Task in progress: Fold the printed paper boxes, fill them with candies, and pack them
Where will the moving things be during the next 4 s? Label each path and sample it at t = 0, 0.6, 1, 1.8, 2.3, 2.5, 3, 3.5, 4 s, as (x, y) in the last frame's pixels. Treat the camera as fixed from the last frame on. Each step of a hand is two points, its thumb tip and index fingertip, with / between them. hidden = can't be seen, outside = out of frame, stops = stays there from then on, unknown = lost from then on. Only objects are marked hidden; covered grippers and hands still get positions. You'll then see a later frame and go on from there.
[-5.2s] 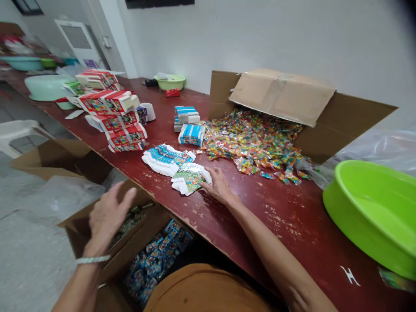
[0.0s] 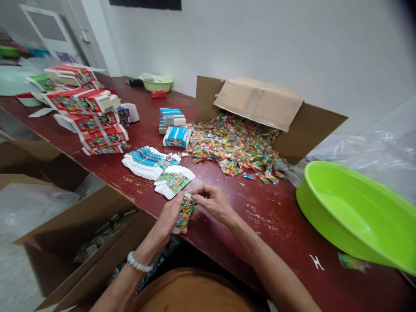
green printed paper box: (185, 212) (186, 213) (187, 212) (185, 211) (189, 217) (179, 259) (170, 241) (187, 232) (183, 228)
small candy packet: (249, 176) (249, 176) (249, 176) (249, 176) (249, 176) (244, 176) (221, 199) hidden hidden
left hand: (184, 191)/(193, 201) (186, 192)/(194, 194) (185, 193)/(195, 192) (186, 191)/(192, 189) (196, 214)/(190, 203) (184, 249)/(185, 231) (177, 244)/(180, 230) (192, 236)/(196, 220) (183, 205)/(193, 216)
right hand: (189, 198)/(187, 198) (191, 197)/(191, 200) (192, 195)/(193, 199) (190, 203)/(190, 204) (246, 174)/(244, 167) (245, 179)/(242, 176) (218, 190)/(212, 189) (191, 204)/(191, 203) (193, 208)/(192, 200)

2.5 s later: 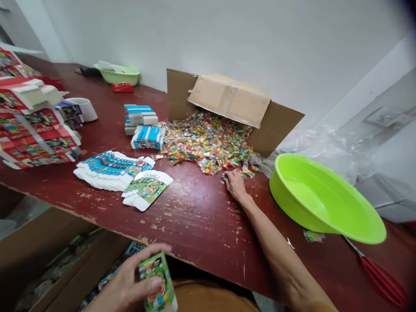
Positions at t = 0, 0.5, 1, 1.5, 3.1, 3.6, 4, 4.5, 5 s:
green printed paper box: (158, 283) (145, 264) (165, 249) (160, 246) hidden hidden hidden hidden hidden
green printed paper box: (149, 188) (149, 188) (149, 188) (149, 188) (149, 188) (147, 189) (146, 199) (150, 237) (149, 245)
small candy packet: (224, 177) (199, 210) hidden hidden hidden hidden hidden hidden hidden
left hand: (163, 271)/(165, 246) (154, 267)/(159, 247) (172, 253)/(176, 232) (158, 220)/(173, 228) (61, 217)/(51, 206) (146, 202)/(138, 192) (149, 201)/(140, 206) (158, 228)/(164, 232) (159, 233)/(166, 247)
right hand: (226, 178)/(223, 175) (198, 195)/(193, 194) (169, 216)/(169, 214) (171, 221)/(170, 211) (166, 185)/(168, 177) (158, 192)/(163, 184) (158, 195)/(161, 189) (157, 214)/(161, 206) (160, 231)/(165, 215)

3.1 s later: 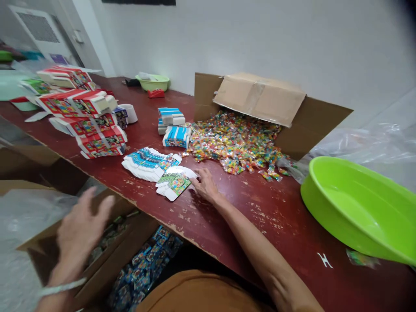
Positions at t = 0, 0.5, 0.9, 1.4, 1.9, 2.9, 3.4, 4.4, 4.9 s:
green printed paper box: (176, 183) (176, 181) (176, 189) (181, 220) (181, 225) (188, 211) (191, 224) (187, 224) (201, 255)
left hand: (116, 194)/(109, 185) (174, 191)/(168, 182) (178, 190)/(170, 194) (188, 214)/(191, 219) (190, 217)/(194, 232) (192, 211)/(174, 191) (189, 208)/(187, 205) (184, 198)/(198, 207) (206, 243)/(203, 232)
right hand: (192, 179)/(193, 171) (184, 184)/(189, 178) (185, 186)/(188, 181) (186, 203)/(190, 196) (189, 217)/(193, 204) (193, 199)/(196, 182) (192, 202)/(195, 197) (190, 205)/(190, 207) (228, 168)/(228, 159)

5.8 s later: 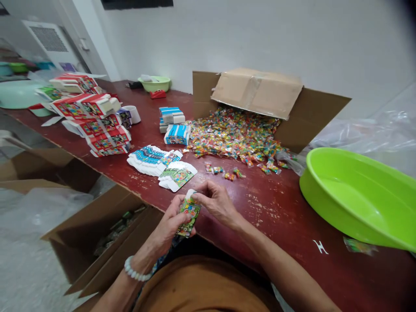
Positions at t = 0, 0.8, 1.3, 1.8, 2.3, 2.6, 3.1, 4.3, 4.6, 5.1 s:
green printed paper box: (188, 215) (185, 222) (183, 219) (178, 219) (118, 203) hidden hidden hidden hidden hidden
green printed paper box: (178, 175) (178, 175) (178, 175) (178, 175) (178, 175) (177, 176) (178, 176) (172, 215) (171, 210) (180, 198)
left hand: (194, 215)/(192, 202) (184, 195)/(194, 196) (182, 193)/(193, 189) (180, 195)/(191, 194) (122, 191)/(123, 188) (175, 184)/(169, 176) (179, 183)/(175, 177) (184, 212)/(189, 220) (190, 217)/(186, 215) (185, 203)/(173, 185)
right hand: (191, 197)/(193, 198) (188, 209)/(181, 206) (182, 204)/(186, 205) (180, 205)/(180, 208) (188, 176)/(190, 168) (183, 180)/(190, 171) (188, 176)/(191, 172) (182, 213)/(185, 195) (179, 209)/(186, 189) (185, 190)/(186, 184)

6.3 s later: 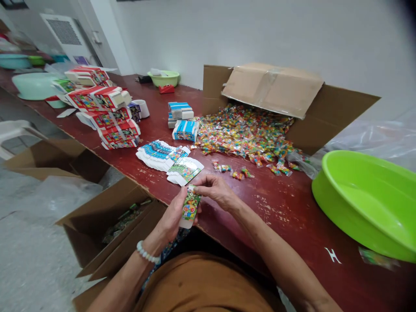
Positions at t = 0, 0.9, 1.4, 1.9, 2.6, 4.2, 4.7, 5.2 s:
green printed paper box: (190, 206) (200, 243) (170, 236) (190, 220) (176, 227) (175, 221) (169, 231) (112, 215)
left hand: (187, 185)/(199, 200) (203, 232)/(203, 228) (179, 240)/(181, 231) (194, 233)/(198, 215) (182, 207)/(191, 204) unknown
right hand: (192, 191)/(195, 190) (242, 169)/(241, 166) (249, 169)/(247, 171) (193, 209)/(189, 208) (177, 213)/(179, 210) (177, 232)/(174, 205) (176, 231)/(161, 208) (210, 186)/(212, 170)

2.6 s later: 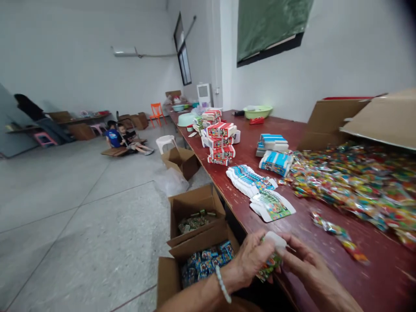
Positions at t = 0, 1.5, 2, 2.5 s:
green printed paper box: (270, 258) (264, 251) (257, 257) (219, 211)
right hand: (277, 245)/(273, 242) (262, 264)/(263, 233) (258, 262)/(255, 229) (310, 237)/(315, 218)

